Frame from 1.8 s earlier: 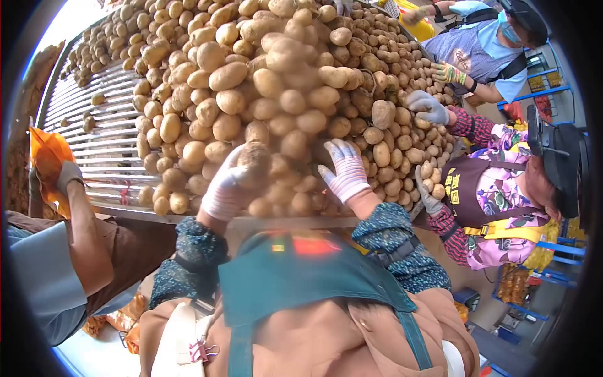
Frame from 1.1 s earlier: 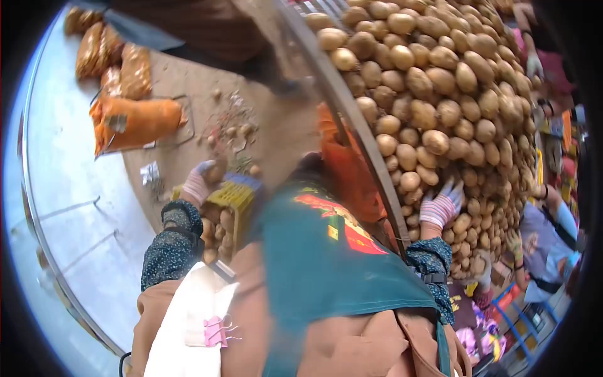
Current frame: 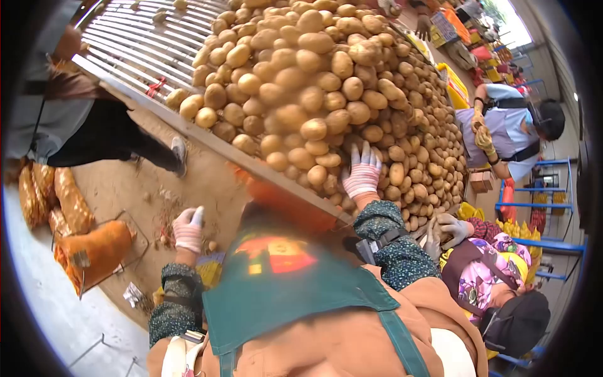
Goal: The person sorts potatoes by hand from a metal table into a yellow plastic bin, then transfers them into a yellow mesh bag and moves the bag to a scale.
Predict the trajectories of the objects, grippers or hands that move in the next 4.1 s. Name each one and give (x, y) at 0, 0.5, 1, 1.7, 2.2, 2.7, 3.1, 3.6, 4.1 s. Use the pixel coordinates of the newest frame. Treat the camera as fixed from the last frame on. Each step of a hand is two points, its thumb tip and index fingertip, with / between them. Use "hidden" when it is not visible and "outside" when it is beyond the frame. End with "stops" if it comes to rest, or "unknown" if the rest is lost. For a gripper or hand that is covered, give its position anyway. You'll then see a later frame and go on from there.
dark round potato: hidden hidden (290, 132) (298, 139) (301, 144) (338, 191) (338, 223) (351, 229) (281, 142)
round brown potato: hidden hidden (339, 121) (343, 122) (359, 152) (384, 208) (348, 312) hidden hidden
large oval potato: hidden hidden hidden hidden (362, 120) (403, 179) (364, 300) hidden hidden
left hand: (202, 211)/(202, 215) (324, 142)/(327, 118) (285, 112)/(300, 119) (307, 125)/(311, 123) (314, 121)/(317, 134) (357, 169)/(354, 184) (351, 203)/(351, 214) (357, 212)/(361, 217) (288, 117)/(291, 124)
right hand: (347, 170)/(356, 144) (351, 167)/(357, 145) (334, 122)/(356, 114) (339, 126)/(359, 117) (376, 127)/(356, 126) (414, 196)/(392, 180) (371, 306)/(362, 299) (355, 279)/(354, 276) (361, 155)/(371, 150)

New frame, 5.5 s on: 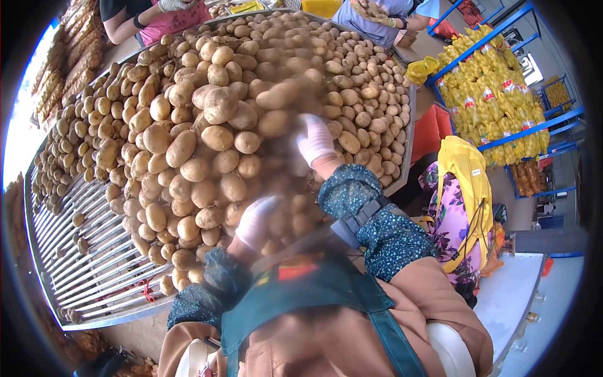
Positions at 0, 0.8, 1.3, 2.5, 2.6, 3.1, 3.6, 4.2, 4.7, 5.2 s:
dark round potato: (278, 221) hidden hidden (299, 170) (302, 182) (389, 272) (378, 338) hidden hidden hidden
blemished grey potato: hidden hidden hidden (361, 172) (368, 182) (412, 274) (365, 356) hidden hidden hidden
lumpy brown potato: hidden hidden hidden (299, 148) (310, 155) (409, 254) (387, 337) hidden hidden hidden
left hand: (276, 199)/(284, 201) (300, 160)/(291, 141) (293, 163)/(291, 161) (297, 142)/(292, 141) (301, 149)/(310, 152) (406, 259)/(407, 249) (393, 334)/(388, 333) (374, 352)/(371, 343) (344, 306)/(336, 300) (341, 299)/(335, 292)
right hand: (297, 133)/(299, 117) (295, 123)/(294, 102) (288, 126)/(282, 104) (352, 184)/(360, 160) (361, 193)/(366, 170) (406, 284)/(411, 262) (364, 357)/(364, 350) outside (327, 341)/(316, 344) (275, 368)/(273, 367)

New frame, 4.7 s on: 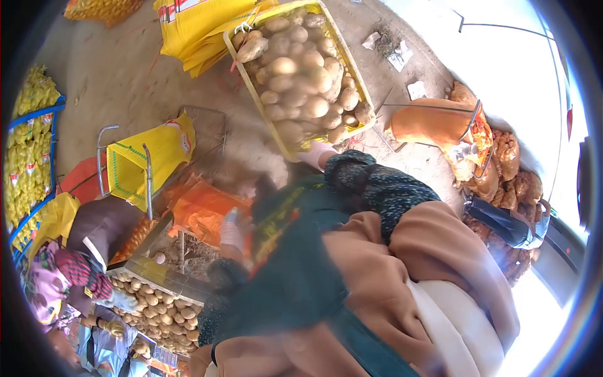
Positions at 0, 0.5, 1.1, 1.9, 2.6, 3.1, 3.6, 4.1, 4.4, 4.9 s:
tan potato: hidden hidden hidden hidden hidden hidden hidden (279, 364) (253, 345) (277, 337)
left hand: (233, 208)/(237, 207) (231, 209)/(232, 207) (227, 220)/(228, 217) (231, 218)/(232, 214) (239, 269)/(232, 263) (302, 348)/(302, 356) (325, 338)/(328, 340) (323, 337)/(325, 337) (323, 335)/(325, 334) (299, 336)/(306, 339)
right hand: (298, 155)/(314, 149) (377, 180)/(377, 176) (331, 139)/(340, 128) (358, 119)/(370, 113) (298, 107)/(305, 100) (207, 272)/(200, 272) (290, 344)/(292, 354) (275, 369)/(278, 366) (257, 351)/(257, 348) (274, 336)/(274, 336)

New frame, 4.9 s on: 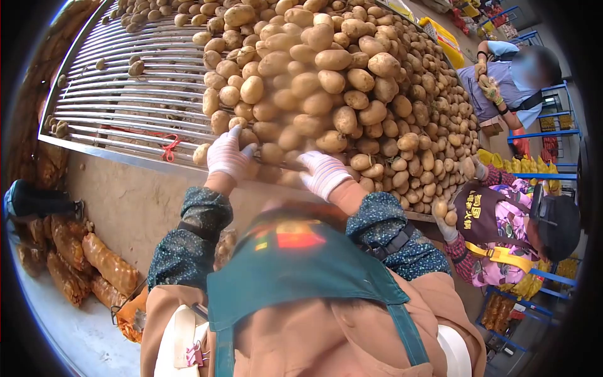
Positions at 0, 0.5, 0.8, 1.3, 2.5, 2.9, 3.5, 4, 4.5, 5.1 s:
tan potato: (296, 162) (309, 162) (318, 162) (336, 162) (388, 286) (403, 278) hidden hidden hidden hidden
pale oval potato: hidden hidden (280, 142) (330, 128) (400, 281) (407, 273) hidden hidden hidden hidden
small tan potato: hidden hidden (246, 165) (278, 127) (368, 208) (365, 210) hidden hidden hidden hidden
round yellow potato: hidden hidden hidden hidden hidden hidden hidden hidden (370, 83) (356, 111)
oval tan potato: hidden hidden hidden hidden hidden hidden (398, 136) (376, 112) (397, 136) (407, 139)
oblong pale potato: hidden hidden hidden hidden hidden hidden hidden hidden (392, 120) (415, 118)
left hand: (255, 148)/(238, 127) (239, 154)/(228, 133) (238, 163)/(232, 141) (282, 130)/(286, 118) (372, 209)/(374, 204) (370, 205)/(370, 199) (371, 147)/(380, 129) (363, 85)/(375, 73) (362, 75)/(369, 70) (356, 92)/(366, 100)
right hand: (302, 173)/(300, 161) (270, 164)/(265, 154) (281, 154)/(276, 132) (331, 138)/(332, 115) (407, 280)/(403, 276) (415, 278)/(410, 272) (392, 135)/(392, 130) (374, 110)/(384, 105) (399, 131)/(401, 124) (420, 124)/(401, 115)

